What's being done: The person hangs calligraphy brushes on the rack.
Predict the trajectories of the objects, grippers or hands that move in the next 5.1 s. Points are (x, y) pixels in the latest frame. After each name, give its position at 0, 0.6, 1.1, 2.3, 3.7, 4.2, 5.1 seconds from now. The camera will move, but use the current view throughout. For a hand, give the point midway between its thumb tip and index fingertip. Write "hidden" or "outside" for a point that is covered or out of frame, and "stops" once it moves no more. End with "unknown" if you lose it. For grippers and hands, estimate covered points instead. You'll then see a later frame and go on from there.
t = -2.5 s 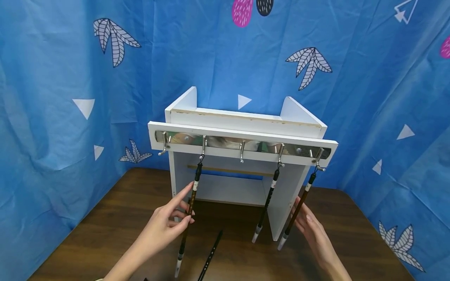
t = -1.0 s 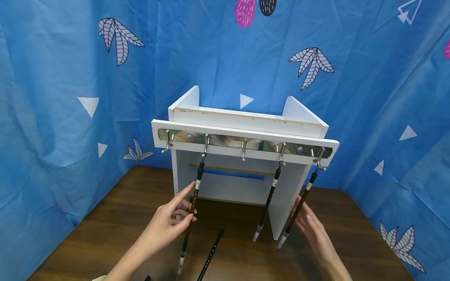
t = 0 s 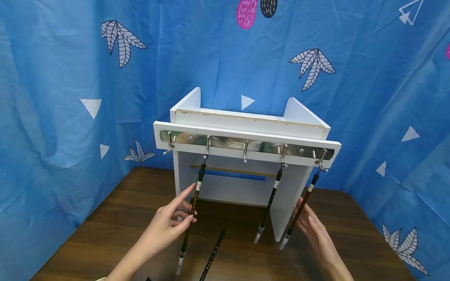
brown calligraphy brush with gold lettering: (192, 215) (194, 212) (194, 212) (195, 210) (201, 209) stops
left hand: (192, 203) (194, 202) (193, 202) (194, 201) (201, 213) (199, 214) (200, 222)

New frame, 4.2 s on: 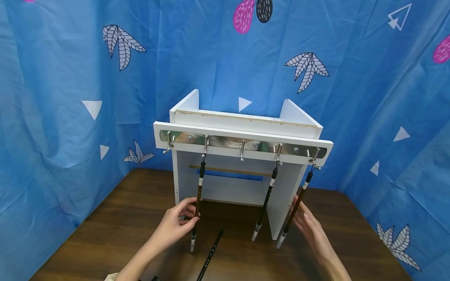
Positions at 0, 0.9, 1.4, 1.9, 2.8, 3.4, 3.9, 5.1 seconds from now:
left hand: (197, 212) (198, 219) (198, 224) (199, 229) (207, 254) (210, 259) (211, 260) (211, 266)

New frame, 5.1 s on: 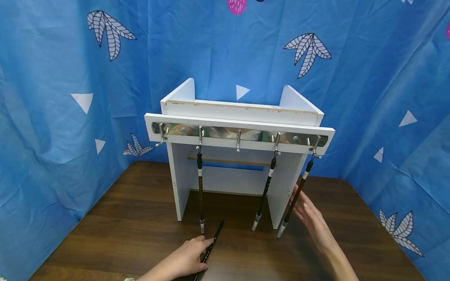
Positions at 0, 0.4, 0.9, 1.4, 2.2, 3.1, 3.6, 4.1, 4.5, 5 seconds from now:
all-black calligraphy brush: (209, 251) (209, 252) (210, 256) (209, 258) (210, 251) (210, 249) (211, 242) (207, 239) (204, 236) (202, 234)
left hand: (211, 257) (210, 260) (211, 262) (208, 262) (212, 252) (211, 248) (211, 245) (208, 239) (205, 235) (203, 234)

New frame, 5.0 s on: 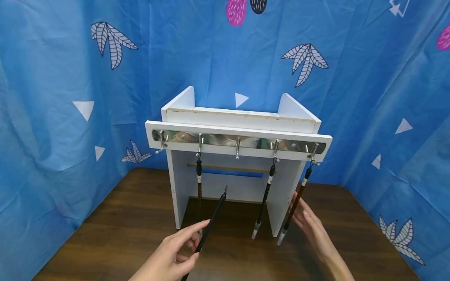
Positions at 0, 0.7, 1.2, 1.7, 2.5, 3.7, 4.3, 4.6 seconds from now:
all-black calligraphy brush: (202, 241) (192, 236) (184, 230) (178, 227) (159, 219) (156, 216) stops
left hand: (203, 241) (193, 235) (184, 228) (178, 222) (159, 211) (154, 208) stops

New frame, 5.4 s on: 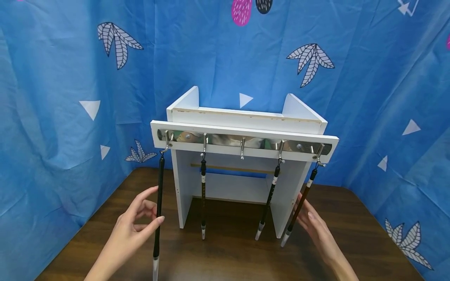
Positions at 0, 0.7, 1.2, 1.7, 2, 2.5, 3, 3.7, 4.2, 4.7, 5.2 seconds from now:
all-black calligraphy brush: (159, 215) (160, 214) (159, 214) (158, 214) (158, 214) (157, 213) (157, 213) (155, 213) (154, 214) (150, 214) (146, 212)
left hand: (158, 205) (159, 204) (158, 204) (157, 203) (157, 203) (156, 202) (156, 202) (154, 203) (154, 203) (149, 204) (147, 203)

